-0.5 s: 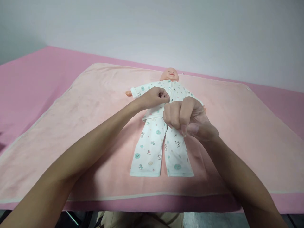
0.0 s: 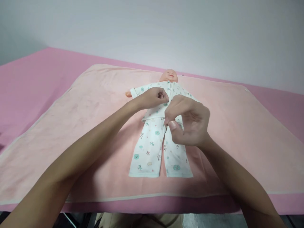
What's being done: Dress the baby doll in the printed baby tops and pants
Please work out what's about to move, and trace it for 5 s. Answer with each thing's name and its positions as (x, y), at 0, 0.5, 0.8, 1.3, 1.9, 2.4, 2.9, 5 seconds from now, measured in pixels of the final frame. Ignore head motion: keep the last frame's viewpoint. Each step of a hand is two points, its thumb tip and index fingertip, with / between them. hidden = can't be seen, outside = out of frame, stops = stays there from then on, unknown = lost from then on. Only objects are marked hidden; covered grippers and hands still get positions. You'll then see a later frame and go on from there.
white printed baby top: (168, 100) (177, 104) stops
left hand: (166, 102)/(165, 100) (223, 130)/(209, 114) (215, 147)/(211, 122) (222, 135)/(201, 118) (222, 116)/(193, 107) (212, 123)/(190, 106) (223, 133)/(208, 105) (231, 133)/(198, 111)

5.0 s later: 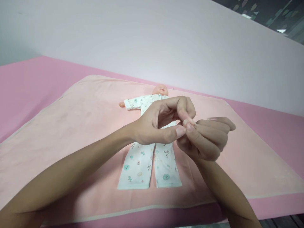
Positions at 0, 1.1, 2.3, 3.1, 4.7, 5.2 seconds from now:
white printed baby top: (151, 103) (158, 114) stops
left hand: (196, 142)/(178, 125) (157, 114)/(158, 114) (162, 114)/(156, 117) (159, 117)/(158, 113) unknown
right hand: (175, 124)/(170, 122) (163, 115)/(164, 112) (161, 115)/(163, 114) (161, 115)/(163, 114) (163, 104)/(165, 100) (161, 106)/(166, 101)

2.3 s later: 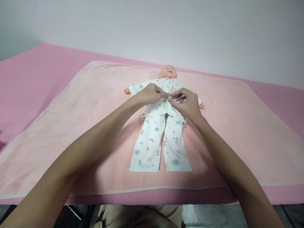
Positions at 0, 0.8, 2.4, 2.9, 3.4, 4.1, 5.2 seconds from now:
right hand: (169, 100)/(171, 99) (169, 100)/(171, 99) (171, 88)/(173, 82) (169, 90)/(174, 85) (173, 83)/(173, 77) (168, 80)/(174, 78) (169, 81)/(173, 78)

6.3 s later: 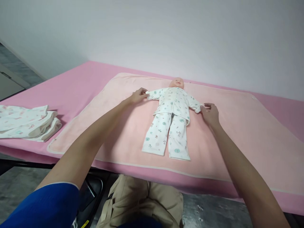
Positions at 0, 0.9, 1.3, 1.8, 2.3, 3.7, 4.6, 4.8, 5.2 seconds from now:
right hand: (201, 107)/(204, 105) (176, 101)/(180, 96) (174, 102)/(178, 96) (174, 101)/(180, 97) (176, 101)/(180, 98) (175, 96)/(179, 93) (176, 96)/(181, 93) stops

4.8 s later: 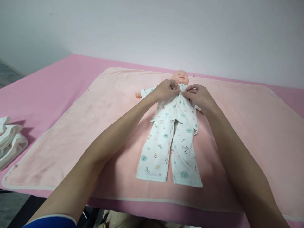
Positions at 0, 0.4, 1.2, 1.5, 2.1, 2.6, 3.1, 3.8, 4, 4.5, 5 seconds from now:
left hand: (179, 93)/(178, 93) (178, 93)/(177, 94) (178, 94)/(179, 93) (179, 94)/(175, 94) (180, 91)/(173, 93) (179, 92)/(178, 93) (179, 93)/(177, 94) (181, 91)/(174, 94) (181, 91)/(173, 93) (181, 87)/(172, 86) (180, 87)/(172, 85)
right hand: (180, 96)/(187, 91) (181, 95)/(189, 90) (182, 95)/(190, 92) (182, 99)/(188, 92) (179, 93)/(187, 90) (179, 93)/(189, 90) (179, 95)/(188, 91) (182, 94)/(187, 91) (181, 94)/(187, 90) (182, 84)/(188, 85) (179, 87)/(187, 84)

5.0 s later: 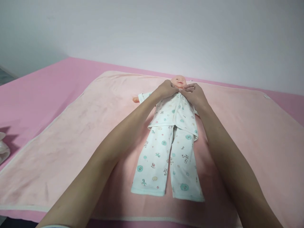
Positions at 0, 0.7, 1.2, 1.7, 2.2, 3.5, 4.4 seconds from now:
white printed baby top: (176, 110) (177, 111) (184, 119) (183, 120) (176, 129) stops
white printed baby pants: (170, 160) (170, 160) (170, 160) (170, 160) (175, 158) outside hidden
left hand: (179, 92)/(170, 90) (179, 91)/(171, 91) (174, 119)/(173, 107) (138, 99)/(137, 104) (176, 102)/(167, 99) (163, 187)/(158, 151) unknown
right hand: (177, 92)/(185, 89) (180, 90)/(185, 89) (182, 127)/(185, 112) (218, 119)/(223, 113) (181, 106)/(189, 99) unknown

